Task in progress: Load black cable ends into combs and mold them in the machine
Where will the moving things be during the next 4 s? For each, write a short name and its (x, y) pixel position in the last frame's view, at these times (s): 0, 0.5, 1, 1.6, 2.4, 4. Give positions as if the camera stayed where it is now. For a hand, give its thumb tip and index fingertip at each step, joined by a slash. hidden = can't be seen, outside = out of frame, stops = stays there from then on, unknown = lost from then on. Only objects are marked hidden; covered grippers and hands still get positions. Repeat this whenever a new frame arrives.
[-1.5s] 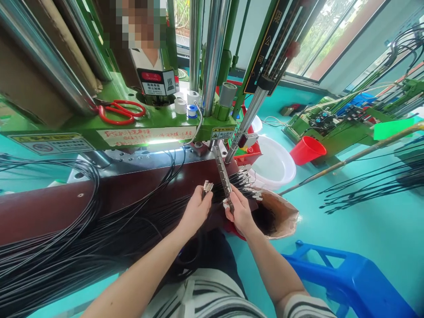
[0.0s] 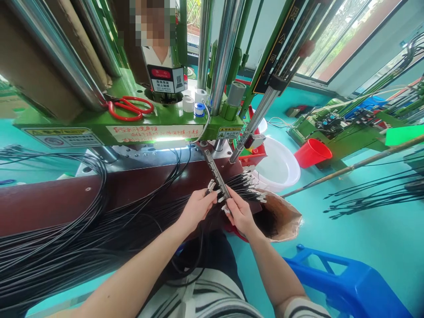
left hand: (218, 191)/(214, 201) (213, 184)/(208, 191) (212, 184)/(208, 191) (207, 178)/(204, 187) (196, 173)/(191, 190) (206, 189)/(204, 192)

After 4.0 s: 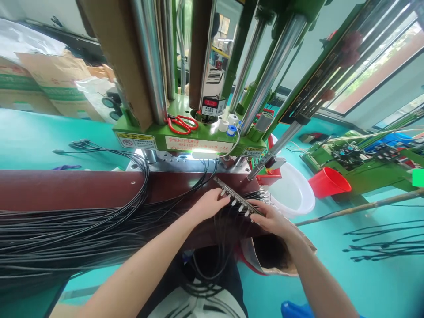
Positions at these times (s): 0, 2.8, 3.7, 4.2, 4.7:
slotted metal comb bar: (236, 196) (214, 183) stops
bunch of black cables with metal plugs: (231, 212) (215, 195) stops
bunch of black cables with molded ends: (206, 174) (206, 174) (206, 165) (207, 160) (219, 168)
left hand: (229, 200)/(226, 203) (196, 177)/(198, 180) (210, 157)/(212, 156) (208, 147)/(210, 149) (219, 153)/(226, 155)

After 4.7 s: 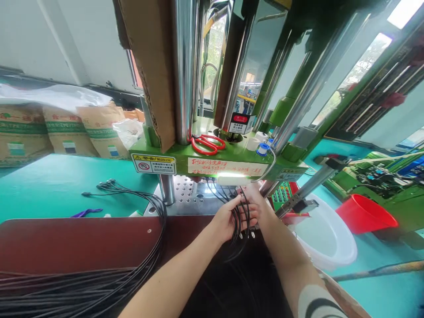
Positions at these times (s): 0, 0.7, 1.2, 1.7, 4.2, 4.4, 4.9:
slotted metal comb bar: (234, 229) (234, 229) (234, 229) (230, 228) (219, 184) (220, 184) hidden
slotted metal comb bar: hidden (222, 188) (230, 209) (228, 208) hidden hidden hidden
bunch of black cables with metal plugs: (246, 247) (246, 247) (246, 247) (238, 249) (224, 202) stops
bunch of black cables with molded ends: (241, 215) (225, 291) (82, 196) (119, 196) (131, 193) stops
left hand: (240, 197)/(249, 199) (241, 304)/outside (96, 183)/(97, 186) (129, 187)/(123, 194) unknown
right hand: (236, 173)/(235, 174) (250, 188)/(248, 189) (254, 216)/(253, 210) (263, 232)/(248, 225) (232, 186)/(230, 189) (233, 185)/(231, 185) (230, 178)/(227, 177)

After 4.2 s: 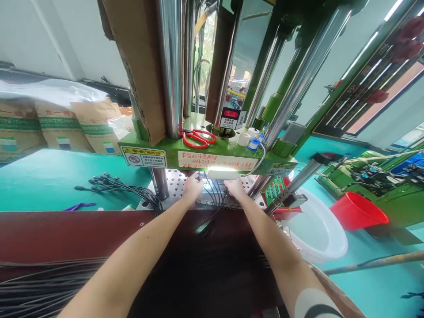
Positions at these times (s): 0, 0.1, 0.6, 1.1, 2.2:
right hand: (226, 181)/(224, 184) (227, 180)/(225, 181) (224, 174)/(221, 173) (221, 179)/(219, 178) (218, 175)/(214, 176)

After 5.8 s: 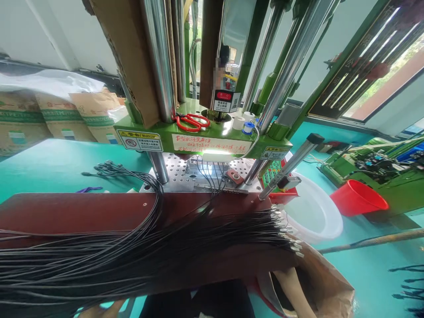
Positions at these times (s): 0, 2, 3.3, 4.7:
bunch of black cables with metal plugs: hidden hidden (277, 215) (282, 255)
right hand: (271, 262)/(271, 249) (275, 296)/(270, 289) (288, 210)/(274, 202) (284, 229)/(273, 235)

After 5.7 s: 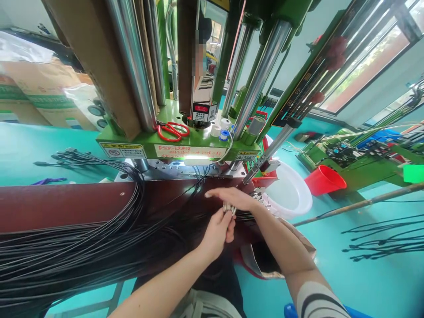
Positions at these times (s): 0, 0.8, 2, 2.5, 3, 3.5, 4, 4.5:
bunch of black cables with metal plugs: (228, 218) (224, 222) (227, 220) (225, 220) (217, 217) (220, 218) stops
left hand: (234, 209)/(233, 217) (238, 223)/(232, 226) (238, 221)/(233, 225) (237, 221)/(230, 225) (225, 210)/(223, 214) (231, 215)/(224, 221) (224, 208)/(222, 213) (225, 207)/(219, 215)
right hand: (220, 194)/(209, 192) (241, 221)/(235, 214) (245, 218)/(238, 209) (244, 218)/(237, 211) (243, 219)/(237, 211) (242, 221)/(235, 212) stops

